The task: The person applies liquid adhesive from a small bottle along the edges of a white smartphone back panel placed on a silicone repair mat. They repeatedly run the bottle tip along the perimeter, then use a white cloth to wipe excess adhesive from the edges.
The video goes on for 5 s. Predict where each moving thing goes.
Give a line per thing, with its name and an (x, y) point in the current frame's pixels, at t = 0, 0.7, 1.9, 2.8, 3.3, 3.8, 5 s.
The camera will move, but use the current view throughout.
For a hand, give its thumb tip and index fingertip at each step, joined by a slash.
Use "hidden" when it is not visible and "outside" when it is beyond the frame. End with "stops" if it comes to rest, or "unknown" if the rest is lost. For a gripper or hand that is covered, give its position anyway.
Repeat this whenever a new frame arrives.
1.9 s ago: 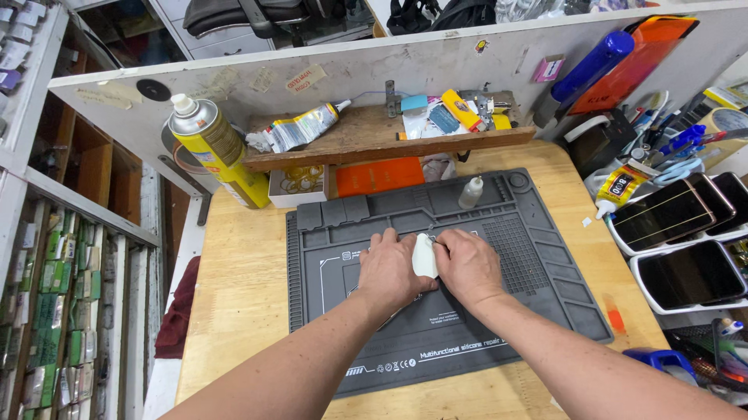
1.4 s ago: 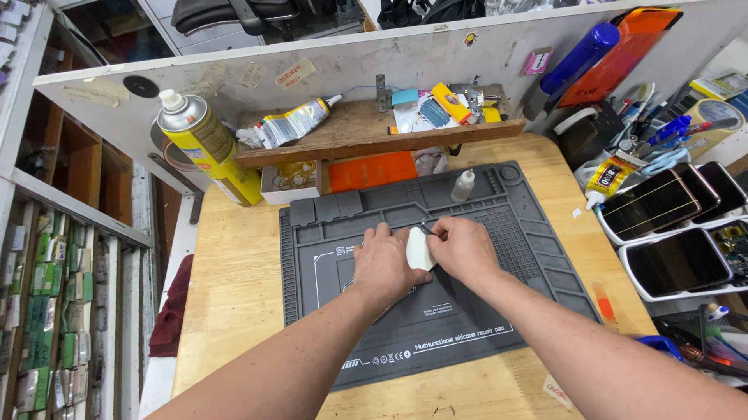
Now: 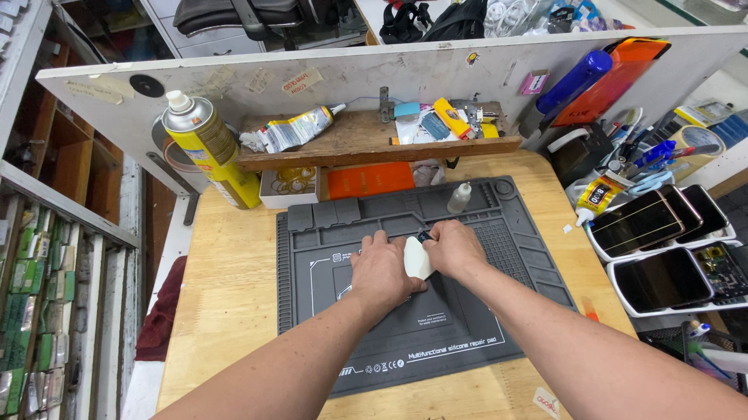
white flip smartphone: (415, 260) (414, 260) (415, 259) (420, 275) (423, 278) (423, 279) (416, 281)
black razor blade: (424, 236) (422, 236) (425, 231) (450, 235) (407, 247) stops
left hand: (424, 292)/(404, 252) (423, 292)/(403, 248) (424, 289)/(400, 251) (388, 270)/(383, 260) (397, 304)/(373, 247) (399, 302)/(374, 251) (388, 304)/(373, 255)
right hand: (426, 244)/(433, 247) (423, 246)/(430, 242) (427, 235)/(435, 236) (452, 242)/(453, 234) (411, 249)/(415, 246) (409, 247)/(414, 245) (409, 253)/(414, 251)

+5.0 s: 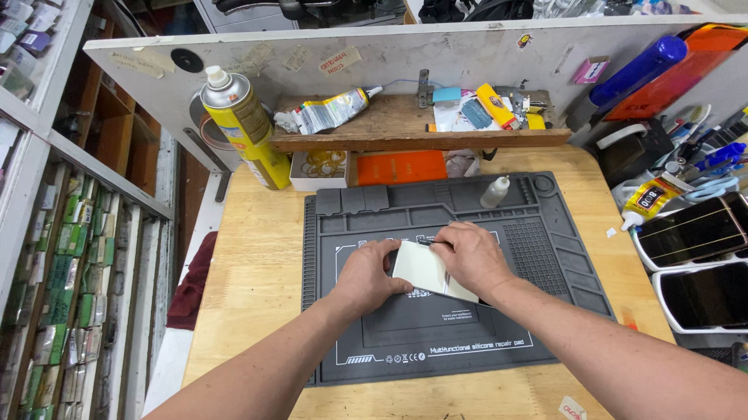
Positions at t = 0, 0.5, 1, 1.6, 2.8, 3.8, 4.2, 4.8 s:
black razor blade: (429, 241) (416, 238) (422, 238) (416, 235) stops
small clear dropper bottle: (496, 192) (496, 192) (496, 192) (456, 253) (498, 206) (482, 184) stops
left hand: (409, 295)/(397, 245) (413, 295)/(398, 243) (414, 295)/(397, 227) (416, 291)/(394, 229) (415, 292)/(397, 230) (417, 296)/(407, 238) stops
right hand: (435, 246)/(439, 244) (422, 243)/(425, 240) (501, 210)/(535, 188) (447, 260)/(453, 237) (494, 207)/(501, 196) (414, 248)/(416, 237) (416, 241)/(419, 240) (422, 247)/(424, 242)

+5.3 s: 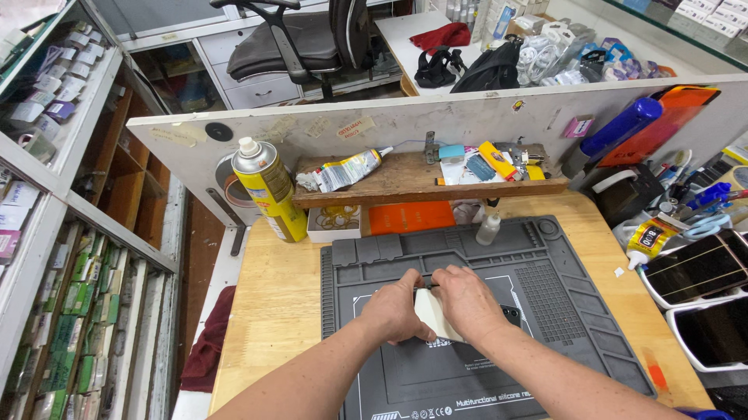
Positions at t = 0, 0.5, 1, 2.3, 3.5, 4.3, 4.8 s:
white flip smartphone: (444, 318) (461, 319) (460, 322) (468, 320) (460, 321) stops
black razor blade: (429, 285) (439, 284) (436, 284) (450, 286) (445, 286) (438, 287) (425, 281)
right hand: (439, 293)/(438, 286) (449, 299)/(445, 275) (442, 288)/(444, 283) (481, 295)/(460, 270) (447, 292)/(448, 286) (442, 292)/(443, 285) (431, 286)/(433, 280)

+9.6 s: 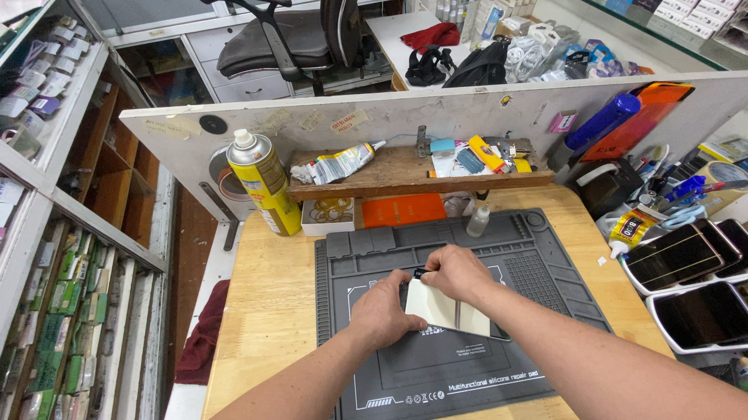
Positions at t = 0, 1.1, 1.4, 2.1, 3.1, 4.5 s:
black razor blade: (421, 273) (427, 275) (427, 274) (434, 276) stops
right hand: (424, 280)/(430, 276) (434, 281)/(437, 278) (435, 281)/(441, 277) (437, 284)/(441, 281) (444, 283)/(447, 276) (443, 282)/(443, 275)

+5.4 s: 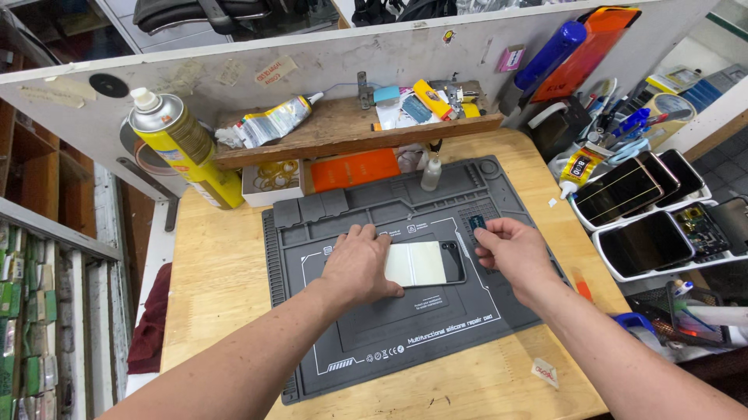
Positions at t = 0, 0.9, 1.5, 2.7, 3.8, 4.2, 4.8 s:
white flip smartphone: (411, 264) (402, 256) (404, 254) (400, 254) (404, 236) (401, 238) (399, 242)
black razor blade: (477, 224) (415, 251) (414, 250) (409, 249) (419, 229) (423, 230) (417, 233)
small clear dropper bottle: (431, 174) (431, 174) (431, 174) (431, 174) (430, 179) (461, 221) (449, 239)
left hand: (400, 297)/(383, 249) (412, 294)/(379, 252) (413, 294)/(380, 247) (410, 292)/(378, 248) (409, 255)/(390, 207) (413, 259)/(397, 206) (408, 267)/(390, 214)
right hand: (477, 232)/(478, 234) (422, 257)/(424, 255) (420, 257)/(424, 258) (412, 256)/(417, 256) (429, 171)/(442, 162) (454, 235)/(463, 212) (436, 248)/(447, 229)

